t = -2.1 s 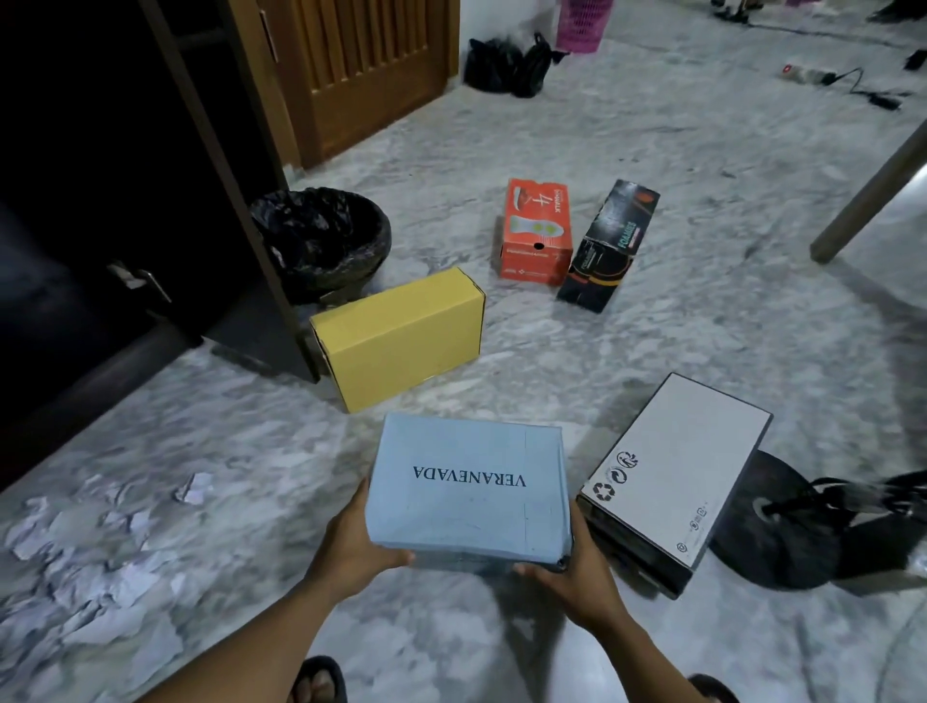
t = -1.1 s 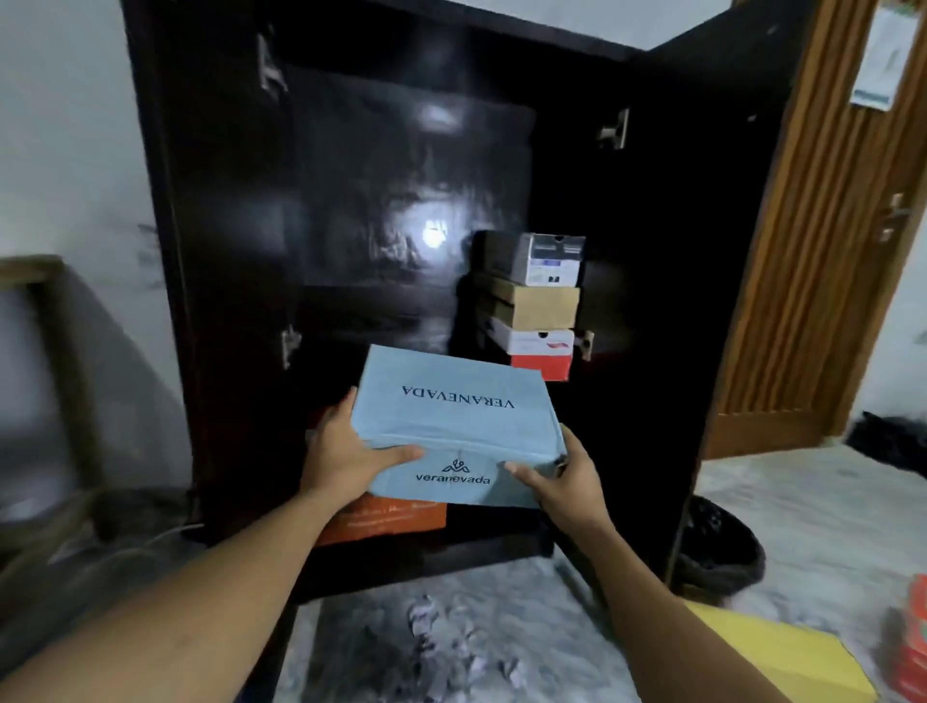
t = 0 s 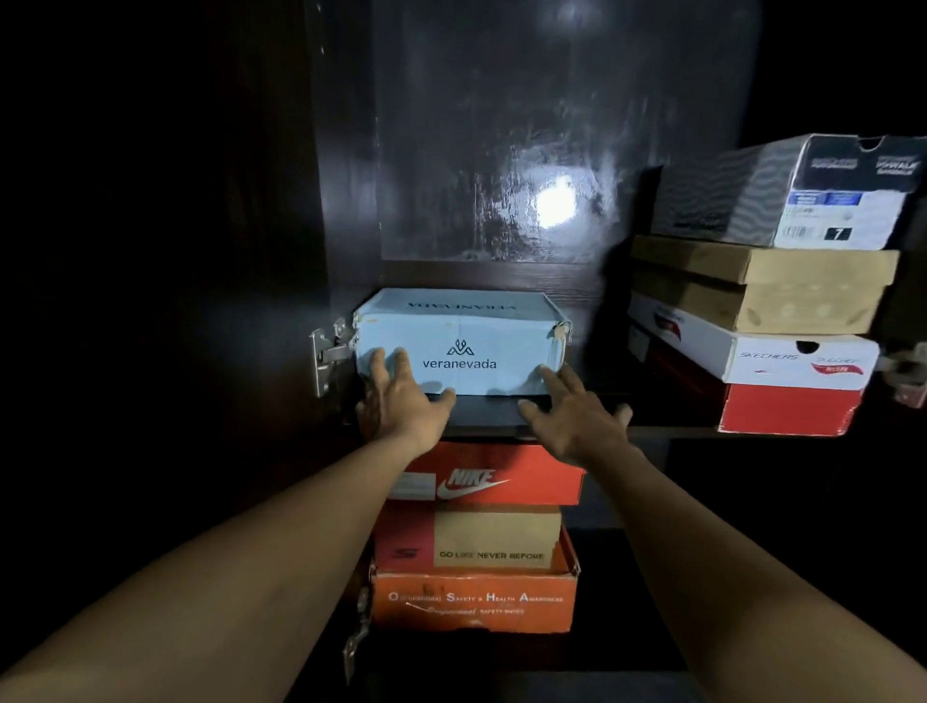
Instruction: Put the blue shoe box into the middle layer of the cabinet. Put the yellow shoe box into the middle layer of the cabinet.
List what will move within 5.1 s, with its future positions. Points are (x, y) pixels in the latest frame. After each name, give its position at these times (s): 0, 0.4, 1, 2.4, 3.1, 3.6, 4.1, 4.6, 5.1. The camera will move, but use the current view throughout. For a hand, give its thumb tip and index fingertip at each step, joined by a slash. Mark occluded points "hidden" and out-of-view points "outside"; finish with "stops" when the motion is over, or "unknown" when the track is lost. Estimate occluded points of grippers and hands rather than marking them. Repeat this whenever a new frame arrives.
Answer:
left hand: (451, 383)/(400, 348) (451, 391)/(396, 347) outside/(710, 600) outside outside outside unknown
right hand: (521, 398)/(542, 361) (517, 402)/(537, 375) outside unknown

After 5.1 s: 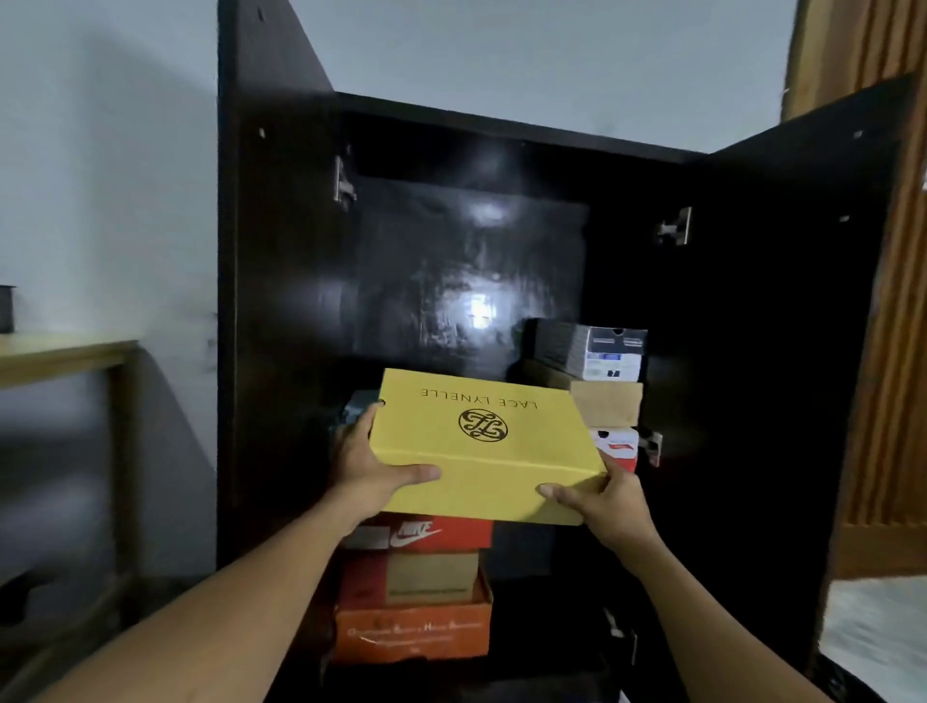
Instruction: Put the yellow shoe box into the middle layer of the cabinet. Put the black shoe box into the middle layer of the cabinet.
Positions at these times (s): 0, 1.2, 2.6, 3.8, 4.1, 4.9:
yellow Lace Lynelle shoe box: (485, 445) (415, 383) hidden hidden hidden hidden
left hand: (439, 474)/(381, 403) (396, 415)/(376, 393) outside outside outside outside
right hand: (540, 492)/(569, 456) (459, 426)/(474, 392) outside outside outside outside

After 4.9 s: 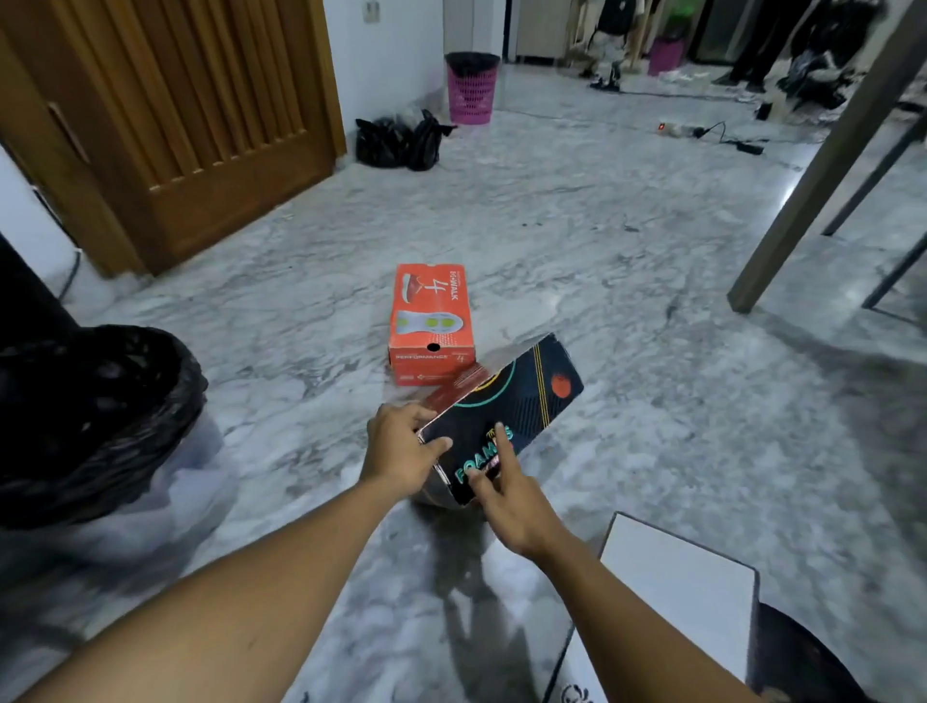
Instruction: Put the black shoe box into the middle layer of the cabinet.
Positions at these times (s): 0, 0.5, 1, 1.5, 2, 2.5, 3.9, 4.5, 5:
black Foamies shoe box: (497, 416) (471, 467) (457, 456) hidden hidden hidden hidden hidden hidden
left hand: (452, 446)/(442, 424) (383, 513)/(386, 490) (409, 503)/(376, 436) outside unknown
right hand: (472, 467)/(497, 418) (528, 451)/(594, 409) (513, 494)/(543, 430) (383, 428)/(533, 183) unknown

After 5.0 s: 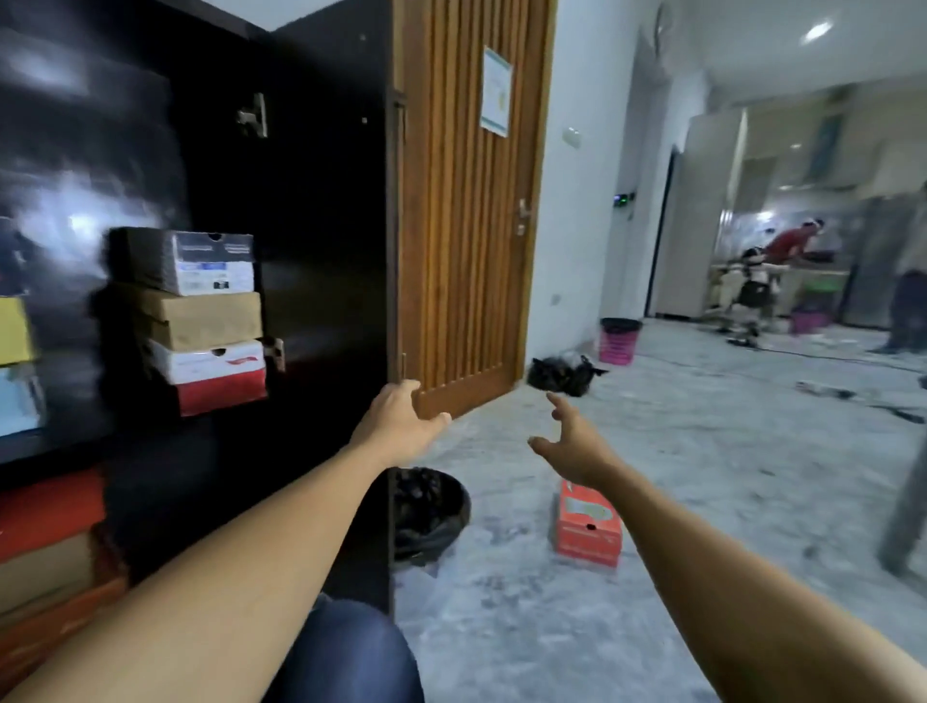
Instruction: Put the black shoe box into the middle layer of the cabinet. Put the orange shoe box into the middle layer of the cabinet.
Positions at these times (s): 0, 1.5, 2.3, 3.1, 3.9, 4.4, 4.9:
orange Skechers GoWalk shoe box: (588, 523) (585, 514) (566, 571) (591, 520) (360, 250) outside outside
left hand: (449, 411)/(415, 381) (575, 542)/(561, 525) (541, 578)/(509, 545) (557, 551)/(541, 490) (280, 360)/(151, 197) outside outside
right hand: (528, 437)/(551, 391) (598, 539)/(622, 531) (595, 620)/(614, 589) (631, 576)/(646, 533) (455, 354)/(510, 257) (142, 317)/(192, 251) (5, 194)/(59, 167)

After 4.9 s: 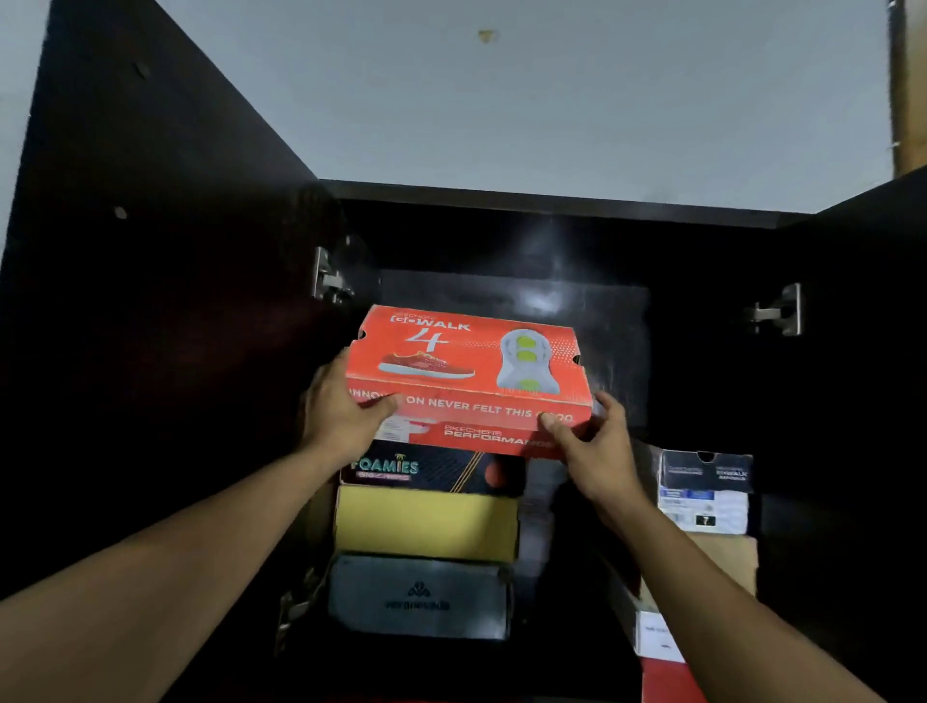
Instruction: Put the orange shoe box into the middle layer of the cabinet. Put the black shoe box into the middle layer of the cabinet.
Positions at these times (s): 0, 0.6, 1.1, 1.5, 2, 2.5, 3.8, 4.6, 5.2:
orange Skechers GoWalk shoe box: (468, 377) (440, 388) (431, 385) stops
left hand: (403, 398)/(365, 354) (399, 437)/(369, 394) (410, 448)/(374, 407) (526, 502)/(483, 432) outside unknown
right hand: (542, 424)/(581, 393) (507, 449)/(519, 413) (502, 453)/(524, 407) (614, 515)/(651, 452) unknown

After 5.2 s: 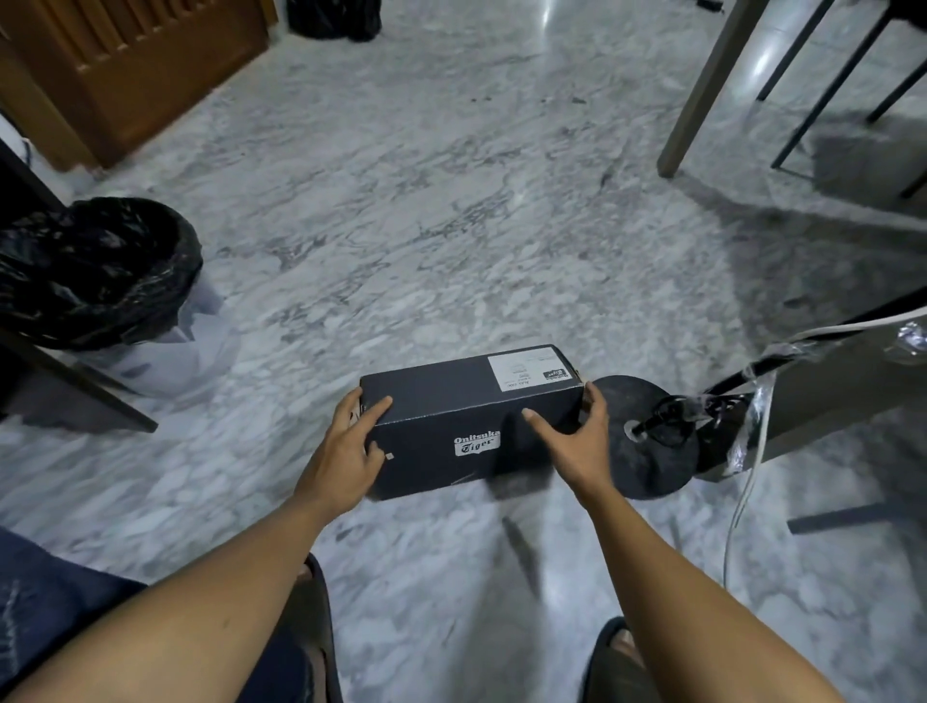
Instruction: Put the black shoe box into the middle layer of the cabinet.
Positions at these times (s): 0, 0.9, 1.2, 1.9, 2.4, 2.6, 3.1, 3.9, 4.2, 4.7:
black Onitsuka Tiger shoe box with white underside: (471, 420) (458, 437) (441, 403) hidden hidden hidden hidden hidden hidden hidden
left hand: (374, 442)/(386, 397) (409, 500)/(370, 450) (387, 475)/(350, 398) unknown
right hand: (526, 413)/(582, 383) (510, 484)/(543, 438) (501, 454)/(533, 402) outside unknown

